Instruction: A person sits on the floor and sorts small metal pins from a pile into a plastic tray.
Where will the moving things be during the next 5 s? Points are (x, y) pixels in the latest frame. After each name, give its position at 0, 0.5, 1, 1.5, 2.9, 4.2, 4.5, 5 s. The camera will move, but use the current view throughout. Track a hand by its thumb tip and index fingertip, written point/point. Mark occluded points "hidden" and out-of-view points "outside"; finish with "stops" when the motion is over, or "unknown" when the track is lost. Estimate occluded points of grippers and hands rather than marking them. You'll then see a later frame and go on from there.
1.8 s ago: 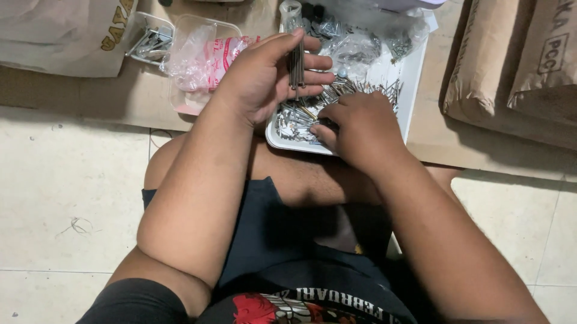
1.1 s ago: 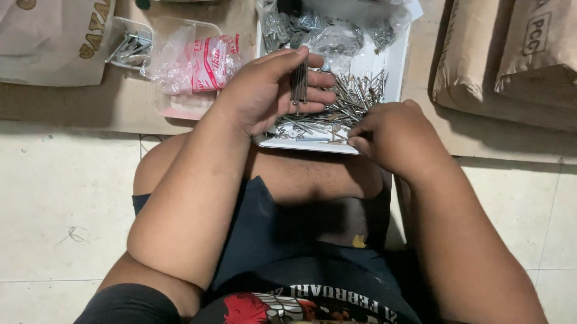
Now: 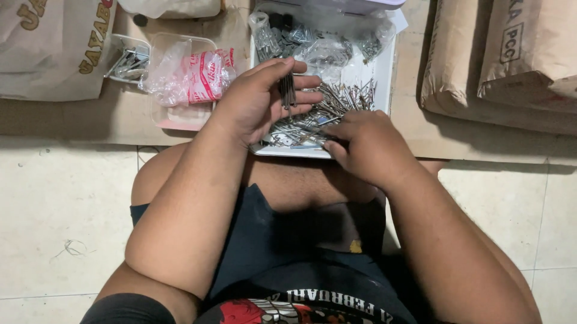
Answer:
bunch of long metal nails: (287, 89) (275, 79) (278, 81) (280, 81) (256, 78) (277, 79) stops
left hand: (284, 64)/(303, 66) (268, 52)/(286, 53) (275, 55)/(291, 55) (277, 57)/(294, 58) (252, 45)/(261, 59) (276, 55)/(291, 52) stops
right hand: (330, 146)/(329, 132) (306, 158)/(319, 125) (315, 146)/(313, 135) (322, 145)/(315, 132) (336, 125)/(353, 102) (347, 123)/(355, 121) (346, 127)/(349, 122) (323, 127)/(348, 102)

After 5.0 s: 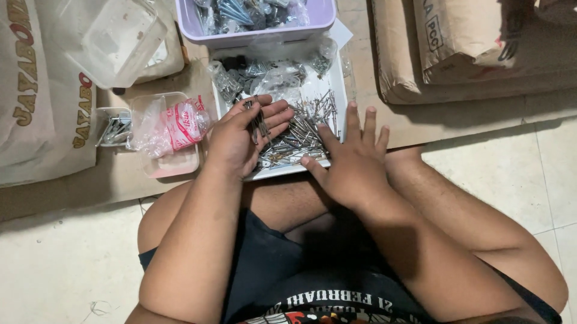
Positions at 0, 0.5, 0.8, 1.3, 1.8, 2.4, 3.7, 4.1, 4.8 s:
bunch of long metal nails: (258, 124) (259, 124) (263, 126) (279, 129) (265, 129) (256, 127) (275, 132) (279, 132) (228, 121)
left hand: (252, 103)/(264, 99) (253, 105)/(266, 98) (255, 104)/(271, 100) (269, 111)/(286, 107) (256, 108)/(272, 102) (249, 107)/(261, 101) (262, 110)/(282, 104) (267, 115)/(284, 111) (216, 92)/(227, 106)
right hand: (304, 158)/(324, 130) (350, 130)/(354, 126) (331, 128)/(334, 127) (299, 127)/(299, 126) (316, 123)/(315, 120) (309, 156)/(325, 129) (294, 136)/(294, 135) (304, 120)/(300, 125) (346, 126)/(346, 108)

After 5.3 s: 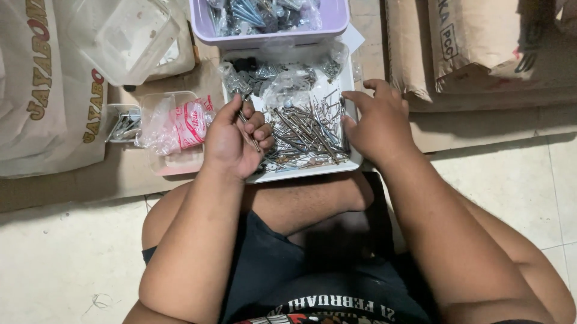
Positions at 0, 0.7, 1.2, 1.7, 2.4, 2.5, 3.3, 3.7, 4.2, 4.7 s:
bunch of long metal nails: (248, 131) (255, 126) (256, 125) (257, 127) (259, 130) (259, 131) (259, 131) (260, 132) (260, 131) (256, 129)
left hand: (234, 94)/(243, 113) (238, 95)/(258, 107) (240, 89)/(259, 101) (241, 92)/(261, 105) (245, 94)/(262, 106) (246, 93)/(262, 106) (246, 92)/(263, 106) (247, 95)/(264, 107) (248, 93)/(263, 106) (244, 92)/(261, 105)
right hand: (346, 121)/(346, 98) (345, 117)/(340, 103) (317, 181)/(344, 142) (345, 159)/(360, 120) (322, 169)/(341, 143) (326, 166)/(347, 139) (340, 179)/(338, 152) (341, 151)/(344, 129) (287, 165)/(299, 138) (267, 195)/(277, 155)

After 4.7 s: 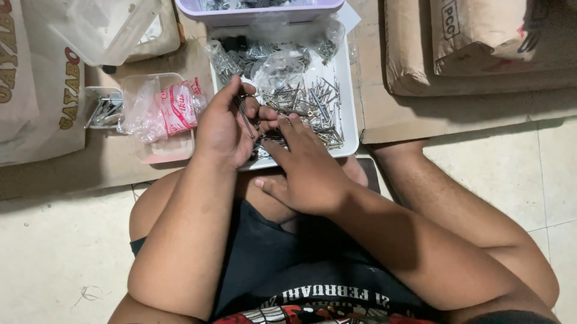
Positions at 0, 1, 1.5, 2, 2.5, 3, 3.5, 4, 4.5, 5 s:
bunch of long metal nails: (244, 115) (258, 111) (250, 108) (245, 108) (255, 110) (273, 117) (275, 118) (223, 97) (228, 101) (230, 101)
left hand: (230, 76)/(248, 90) (243, 88)/(264, 83) (234, 83)/(254, 81) (227, 82)/(248, 80) (239, 87)/(260, 84) (261, 95)/(278, 88) (268, 102)/(283, 86) (212, 79)/(220, 68) (216, 83)/(224, 74) (221, 87)/(231, 75)
right hand: (257, 183)/(267, 143) (309, 106)/(308, 105) (314, 109)/(314, 104) (326, 110)/(324, 101) (317, 116)/(318, 117) (283, 109)/(283, 109) (286, 109)/(284, 107) (310, 122)/(310, 105) (292, 138)/(293, 121) (299, 133)/(295, 120)

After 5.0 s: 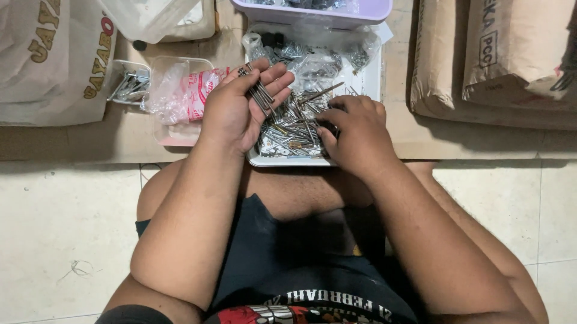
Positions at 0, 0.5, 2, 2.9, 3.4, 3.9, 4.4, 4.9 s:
left hand: (252, 75)/(263, 64) (254, 76)/(265, 65) (251, 73)/(263, 63) (241, 65)/(254, 52) (244, 65)/(260, 53) (246, 68)/(261, 55) (247, 68)/(261, 56) (252, 71)/(265, 59)
right hand: (322, 132)/(320, 119) (330, 130)/(331, 130) (340, 136)/(340, 131) (335, 146)/(336, 142) (346, 144)/(346, 127) (346, 152)/(346, 132) (346, 160)/(345, 145) (349, 156)/(335, 132)

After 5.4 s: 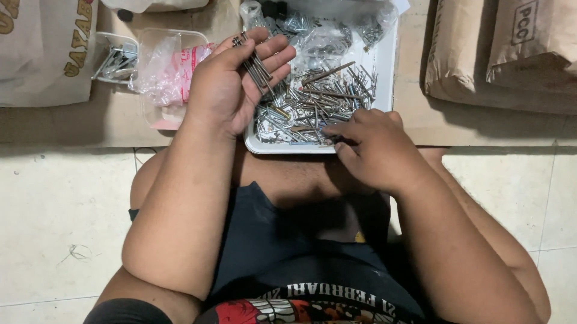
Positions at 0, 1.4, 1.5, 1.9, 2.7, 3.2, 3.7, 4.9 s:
bunch of long metal nails: (254, 66) (257, 68) (257, 68) (278, 83) (300, 98) (299, 98) (278, 76) (288, 100)
left hand: (246, 45)/(261, 32) (248, 46)/(264, 34) (248, 47)/(263, 35) (271, 58)/(291, 52) (299, 82)/(316, 69) (296, 92)/(316, 65) (284, 76)/(294, 51) (290, 88)/(305, 65)
right hand: (344, 148)/(328, 133) (321, 135)/(330, 139) (330, 133)/(336, 139) (355, 109)/(353, 112) (326, 105)/(323, 100) (320, 117)/(321, 99) (347, 110)/(348, 94) (309, 104)/(310, 102)

